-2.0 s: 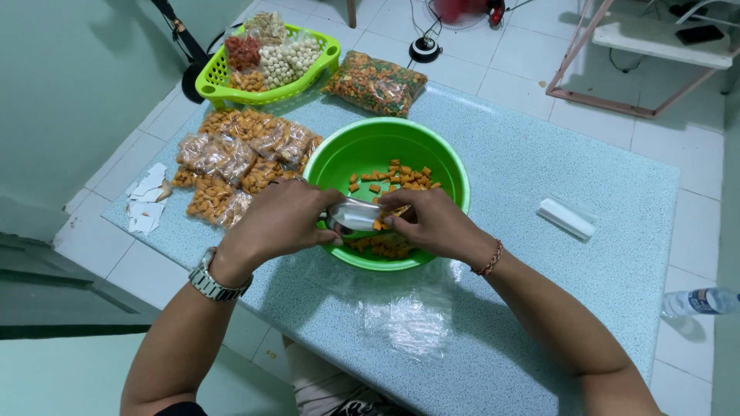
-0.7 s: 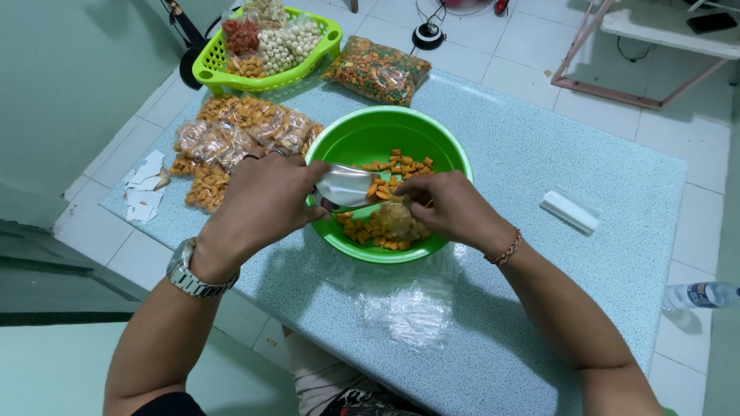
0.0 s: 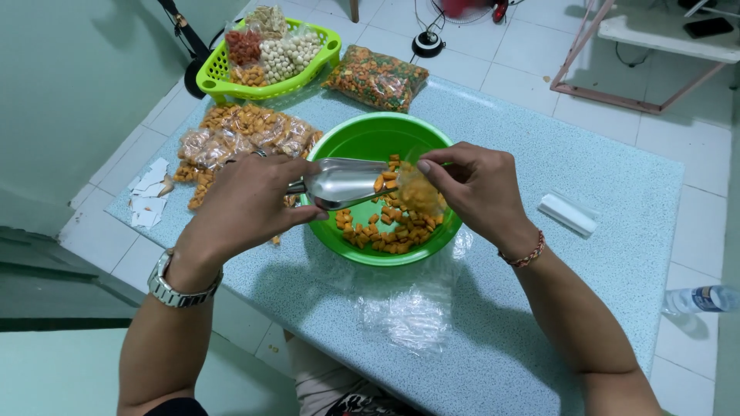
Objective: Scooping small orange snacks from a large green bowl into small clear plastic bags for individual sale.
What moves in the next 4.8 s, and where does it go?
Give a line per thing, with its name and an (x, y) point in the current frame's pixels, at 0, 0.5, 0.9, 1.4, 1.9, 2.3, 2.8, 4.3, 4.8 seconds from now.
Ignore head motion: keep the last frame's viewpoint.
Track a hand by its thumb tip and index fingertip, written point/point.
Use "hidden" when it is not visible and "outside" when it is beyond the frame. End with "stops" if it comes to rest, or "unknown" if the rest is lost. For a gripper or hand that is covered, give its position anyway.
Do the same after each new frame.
metal scoop: (339, 183) (336, 170) (354, 168) (367, 164) (366, 189) (374, 190) (370, 201) stops
small clear bag of orange snacks: (419, 191) (404, 202) (403, 206) (405, 203) (429, 183) (425, 180) (405, 170) (397, 164) (393, 165)
left hand: (317, 212)/(320, 170) (311, 206)/(314, 159) (322, 184)/(321, 159) (297, 172)/(325, 160) (331, 211)/(338, 180) (354, 215)/(359, 172) (402, 181)/(396, 175) (383, 171)/(382, 158) (384, 177)/(384, 158)
right hand: (424, 165)/(421, 157) (413, 188)/(402, 166) (404, 194)/(398, 172) (413, 184)/(403, 165) (446, 160)/(447, 145) (442, 154)/(444, 135) (431, 148)/(432, 114) (390, 178)/(389, 151) (388, 180)/(386, 156)

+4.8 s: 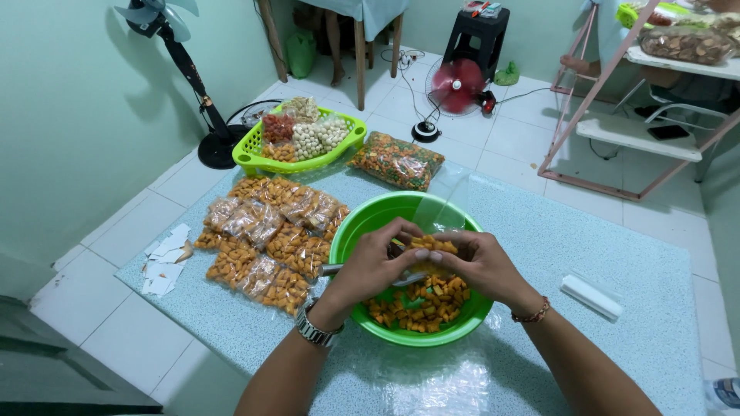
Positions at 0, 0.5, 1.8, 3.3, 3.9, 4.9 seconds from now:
small clear bag of orange snacks: (432, 243) (430, 247) (427, 244) (421, 247) stops
left hand: (428, 254)/(424, 236) (417, 242)/(419, 231) (419, 265)/(418, 231) (422, 255)/(427, 233) stops
right hand: (428, 257)/(423, 233) (446, 245)/(433, 214) (441, 265)/(431, 227) (427, 258)/(419, 232) (422, 268)/(415, 235) (421, 273)/(414, 236)

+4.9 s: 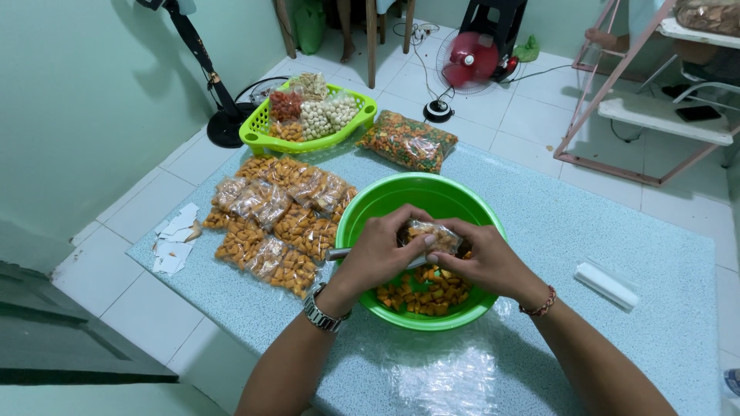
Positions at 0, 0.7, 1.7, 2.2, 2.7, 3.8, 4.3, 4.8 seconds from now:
left hand: (434, 238)/(433, 220) (439, 249)/(437, 227) (439, 255)/(434, 232) (438, 257)/(433, 234) (439, 256)/(434, 232) (437, 259)/(431, 236) (428, 260)/(426, 242) (429, 250)/(426, 228)
right hand: (431, 259)/(425, 221) (434, 258)/(424, 225) (435, 258)/(426, 232) (435, 259)/(425, 234) (434, 259)/(424, 235) (436, 262)/(427, 238) (433, 263)/(425, 239) (437, 251)/(420, 233)

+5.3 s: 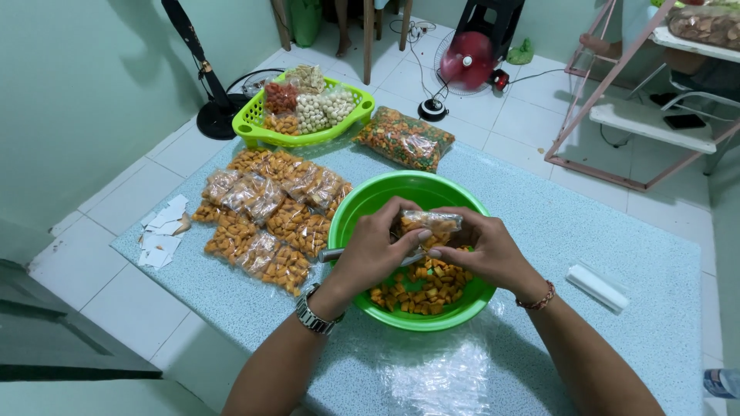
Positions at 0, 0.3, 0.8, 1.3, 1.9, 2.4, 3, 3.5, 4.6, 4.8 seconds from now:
small clear bag of orange snacks: (429, 226) (429, 217) (426, 219) (264, 165) (181, 235) (187, 234) (177, 244) (453, 255) (469, 248) (460, 238)
left hand: (427, 237)/(421, 214) (432, 238)/(421, 213) (434, 237)/(423, 214) (270, 179)/(260, 167) (196, 235)/(172, 237) (175, 243)/(166, 244) (142, 221)/(142, 221) (430, 190)/(428, 179) (477, 281)/(459, 227) (464, 260)/(454, 222)
right hand: (433, 256)/(428, 212) (441, 238)/(442, 225) (441, 231)/(437, 214) (443, 234)/(438, 207) (438, 240)/(432, 212) (460, 233)/(452, 205) (493, 249)/(482, 216) (462, 313)/(448, 218) (465, 260)/(453, 219) (469, 258)/(460, 217)

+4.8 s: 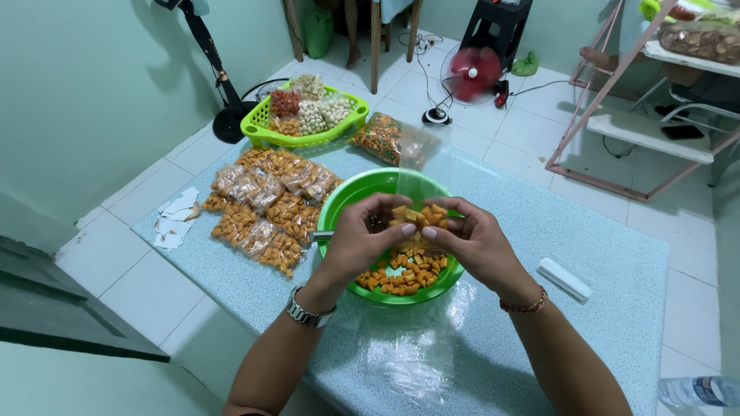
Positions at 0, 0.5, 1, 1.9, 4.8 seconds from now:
small clear bag of orange snacks: (419, 217) (422, 226) (417, 234) (408, 226) (274, 199)
left hand: (417, 234)/(414, 204) (399, 214)/(407, 212) (413, 236)/(408, 206) (399, 232)/(402, 205) (363, 337)/(356, 331)
right hand: (425, 234)/(423, 201) (443, 218)/(434, 204) (426, 236)/(421, 217) (423, 239)/(419, 208) outside

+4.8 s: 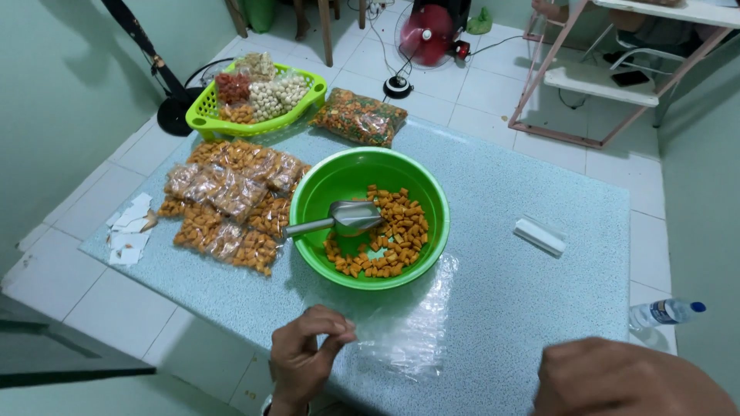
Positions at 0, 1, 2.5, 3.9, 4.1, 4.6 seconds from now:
empty small clear plastic bag: (387, 333) (378, 284) (401, 320) (488, 209) (483, 207) (464, 210)
left hand: (353, 332)/(345, 327) (378, 311)/(358, 265) (414, 362)/(399, 357) (344, 241)/(332, 209) (327, 220)/(329, 194) (369, 225)/(389, 220)
right hand: outside (397, 291)/(392, 248) (382, 348)/(359, 298) (461, 221)/(472, 171) (458, 216)/(472, 169) (444, 220)/(455, 180)

